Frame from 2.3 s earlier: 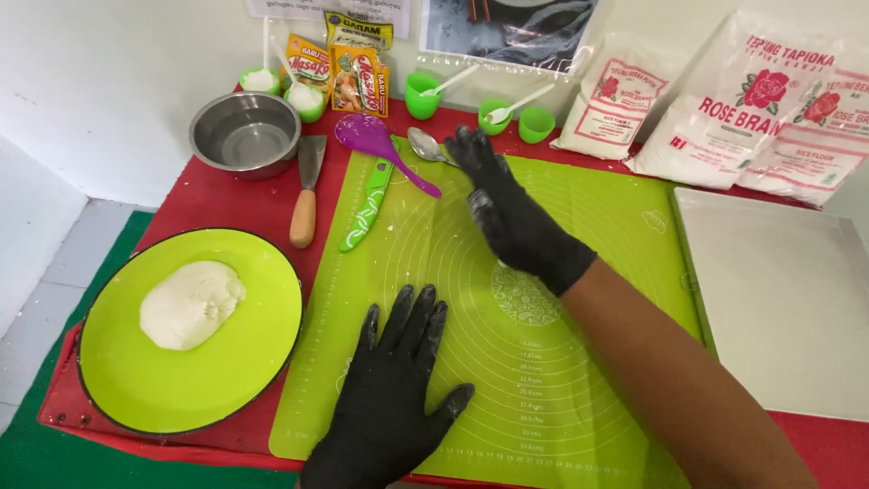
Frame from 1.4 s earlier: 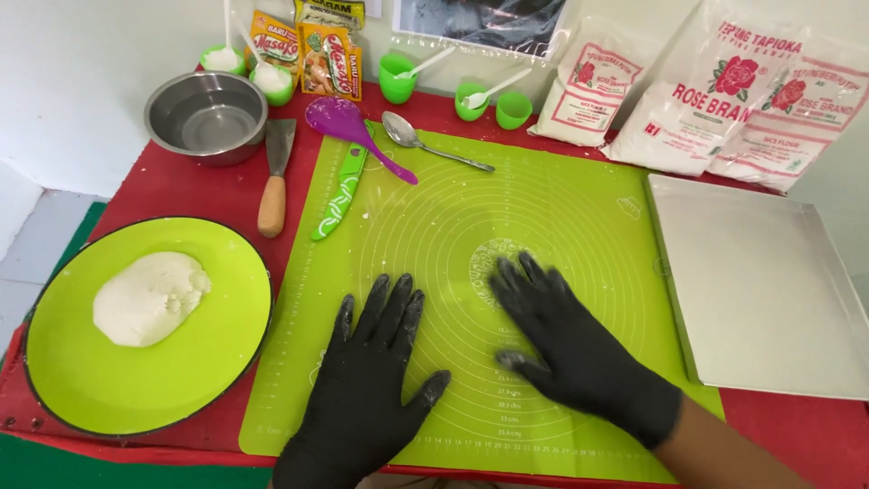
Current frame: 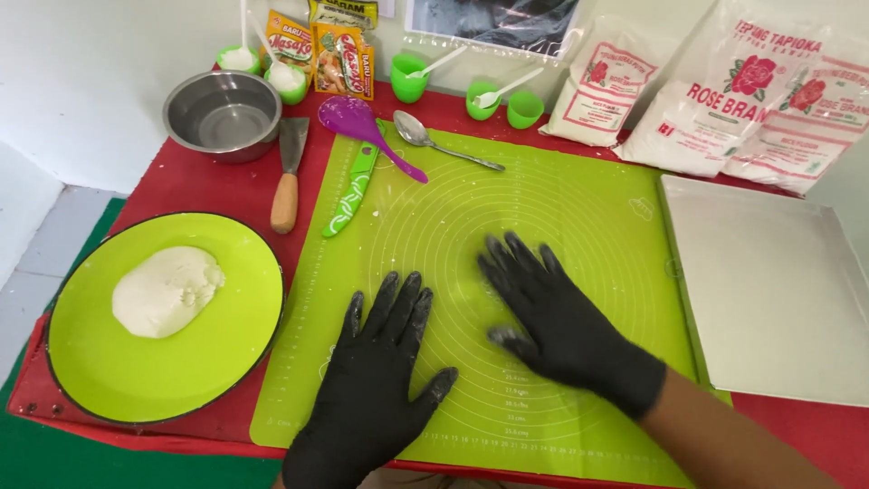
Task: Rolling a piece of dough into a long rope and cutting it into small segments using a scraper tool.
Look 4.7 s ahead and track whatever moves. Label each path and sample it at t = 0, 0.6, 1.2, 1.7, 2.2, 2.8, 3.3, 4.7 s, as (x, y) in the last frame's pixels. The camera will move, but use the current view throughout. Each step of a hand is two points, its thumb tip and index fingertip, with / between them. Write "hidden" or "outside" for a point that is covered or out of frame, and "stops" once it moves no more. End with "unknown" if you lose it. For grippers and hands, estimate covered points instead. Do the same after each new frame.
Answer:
small white dough rope: hidden hidden (539, 324) (478, 269) hidden hidden (464, 250) (465, 272)
right hand: (488, 335)/(478, 262) (439, 223)/(438, 158) (543, 373)/(542, 293) (415, 190)/(420, 119) (483, 341)/(470, 267) (503, 388)/(498, 298) (419, 173)/(404, 110) (402, 200)/(402, 129)

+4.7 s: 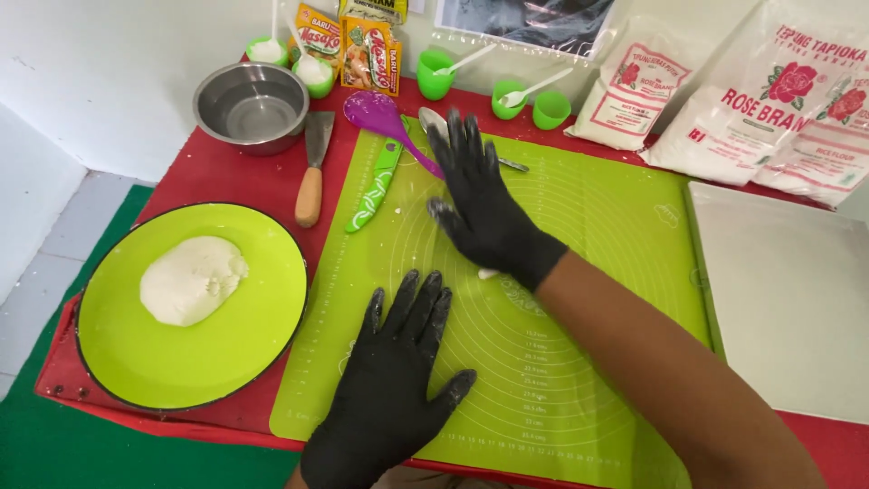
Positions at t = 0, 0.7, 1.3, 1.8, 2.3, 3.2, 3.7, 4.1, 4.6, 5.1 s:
small white dough rope: (489, 273) (540, 317) hidden hidden (544, 312) (461, 246) (539, 305) (515, 321) (479, 250) (494, 303)
right hand: (428, 198)/(432, 127) (531, 434)/(521, 335) (452, 265)/(455, 192) (440, 218)/(447, 140) (573, 406)/(558, 341) (434, 196)/(437, 114) (565, 395)/(556, 338) (484, 323)/(495, 240) (421, 151)/(435, 72) (497, 359)/(479, 271)

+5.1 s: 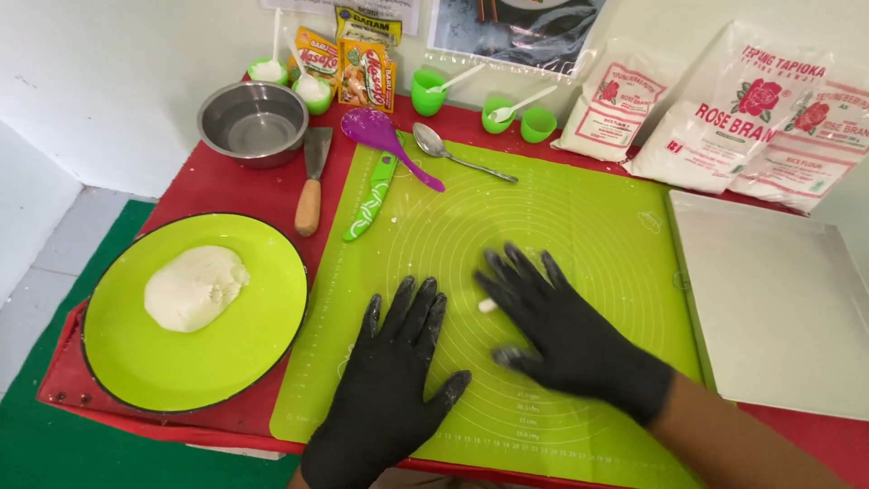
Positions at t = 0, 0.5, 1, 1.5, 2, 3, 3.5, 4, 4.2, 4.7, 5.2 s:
small white dough rope: (489, 306) (538, 349) (489, 271) (475, 258) (461, 246) (516, 310) (528, 252) (534, 276) (560, 303) (552, 296) (470, 286)
left hand: (468, 376)/(443, 297) (470, 375)/(447, 297) (469, 376)/(443, 298) (471, 375)/(443, 296) (468, 374)/(443, 297) (468, 374)/(436, 290) (473, 376)/(412, 284) (471, 377)/(414, 287) (470, 376)/(414, 287) (475, 378)/(383, 278) (473, 374)/(389, 281)
right hand: (492, 358)/(473, 276) (522, 375)/(531, 288) (459, 152)/(467, 81) (421, 235)/(444, 165) (424, 139)/(447, 69) (490, 343)/(513, 243) (376, 225)/(372, 152) (428, 327)/(418, 243) (473, 387)/(465, 293) (436, 330)/(432, 245) (383, 218)/(368, 149)

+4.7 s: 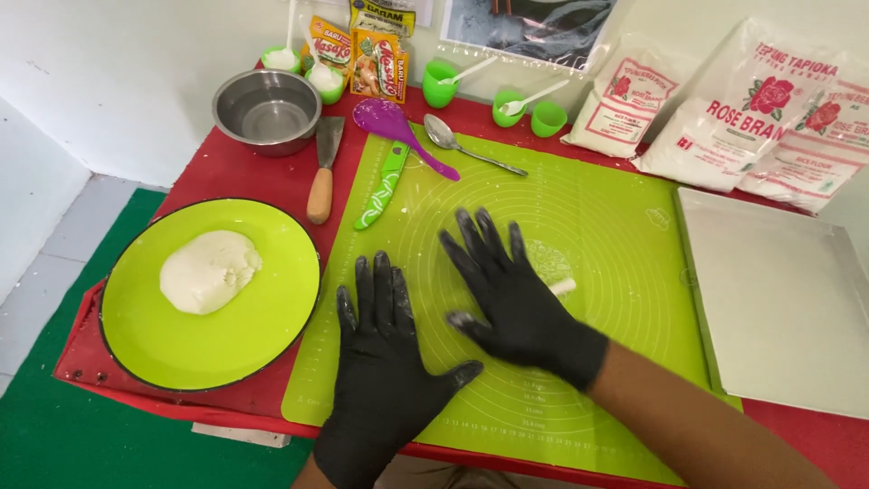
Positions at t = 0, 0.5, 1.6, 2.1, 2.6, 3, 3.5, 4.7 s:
small white dough rope: (561, 288) (477, 276) (556, 274) (482, 272) (549, 324) (527, 297) (503, 266) (529, 343)
left hand: (481, 368)/(393, 266) (480, 364)/(400, 269) (473, 359)/(408, 272) (475, 356)/(410, 268) (474, 357)/(413, 272) stops
right hand: (445, 318)/(443, 235) (395, 206)/(382, 137) (445, 288)/(439, 217) (450, 199)/(454, 131) (576, 400)/(560, 319) (493, 334)/(482, 258) (454, 156)/(443, 91) (520, 306)/(505, 238)

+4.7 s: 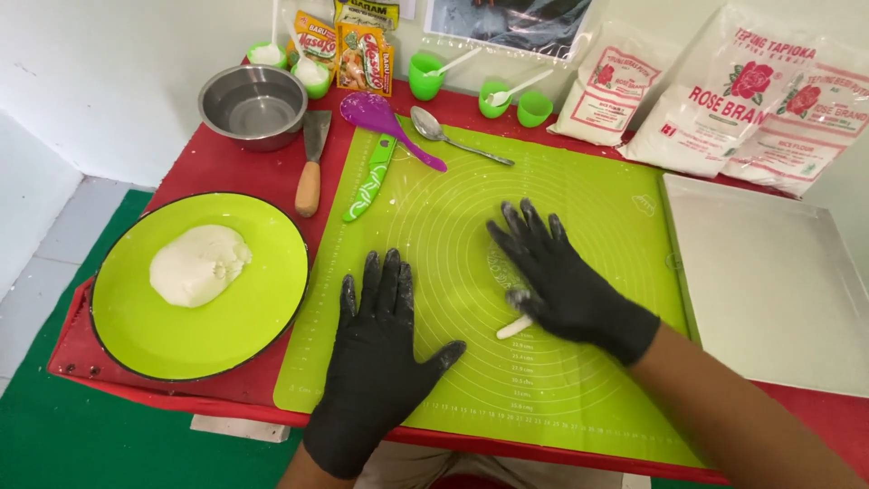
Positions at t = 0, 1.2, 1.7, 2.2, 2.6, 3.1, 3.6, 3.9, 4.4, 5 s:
small white dough rope: (517, 326) (487, 247) (476, 259) (532, 298) (508, 310) (504, 269) (490, 268) (484, 257) (511, 225) (472, 246)
right hand: (508, 291)/(493, 225) (460, 152)/(450, 97) (480, 282)/(459, 218) (597, 346)/(588, 271) (501, 281)/(482, 214) (489, 165)/(467, 113) (457, 193)/(441, 138) (468, 162)/(440, 130) (382, 255)/(358, 193) (485, 204)/(466, 173)

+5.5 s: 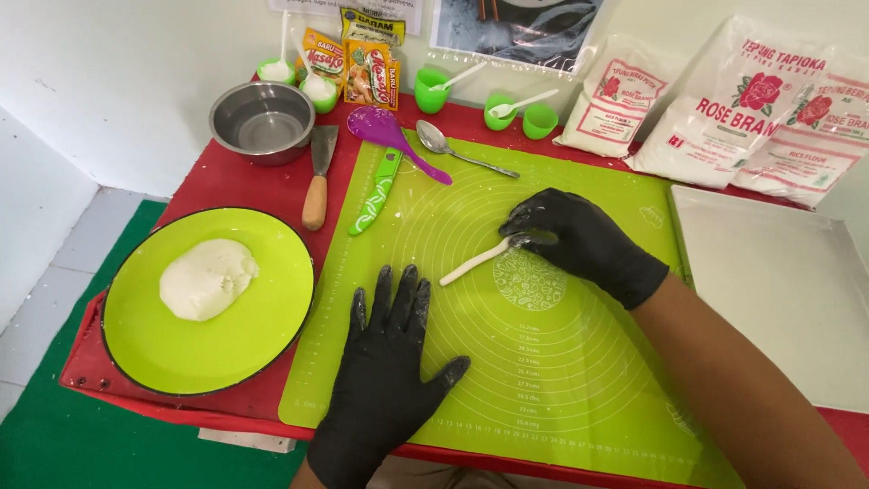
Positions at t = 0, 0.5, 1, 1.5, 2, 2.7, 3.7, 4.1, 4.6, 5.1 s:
metal scraper with wooden handle: (319, 178) (319, 178) (319, 178) (319, 178) (319, 178) (319, 178) (659, 184) (607, 201) (602, 186) (616, 191)
left hand: (466, 359)/(424, 282) (466, 359)/(423, 283) (467, 360)/(426, 282) (465, 359)/(425, 282) (467, 363)/(424, 282) (467, 361)/(418, 283) (497, 303)/(471, 230) (499, 203)/(498, 192) (488, 226)/(489, 208) (483, 234)/(482, 214)
right hand: (515, 247)/(503, 229) (497, 257)/(484, 239) (524, 241)/(507, 223) (529, 234)/(511, 222) (491, 199)/(485, 177) (340, 198)/(309, 189) (664, 179)/(657, 146) (607, 206)/(602, 195) (588, 214)/(600, 186) (573, 211)/(576, 210)

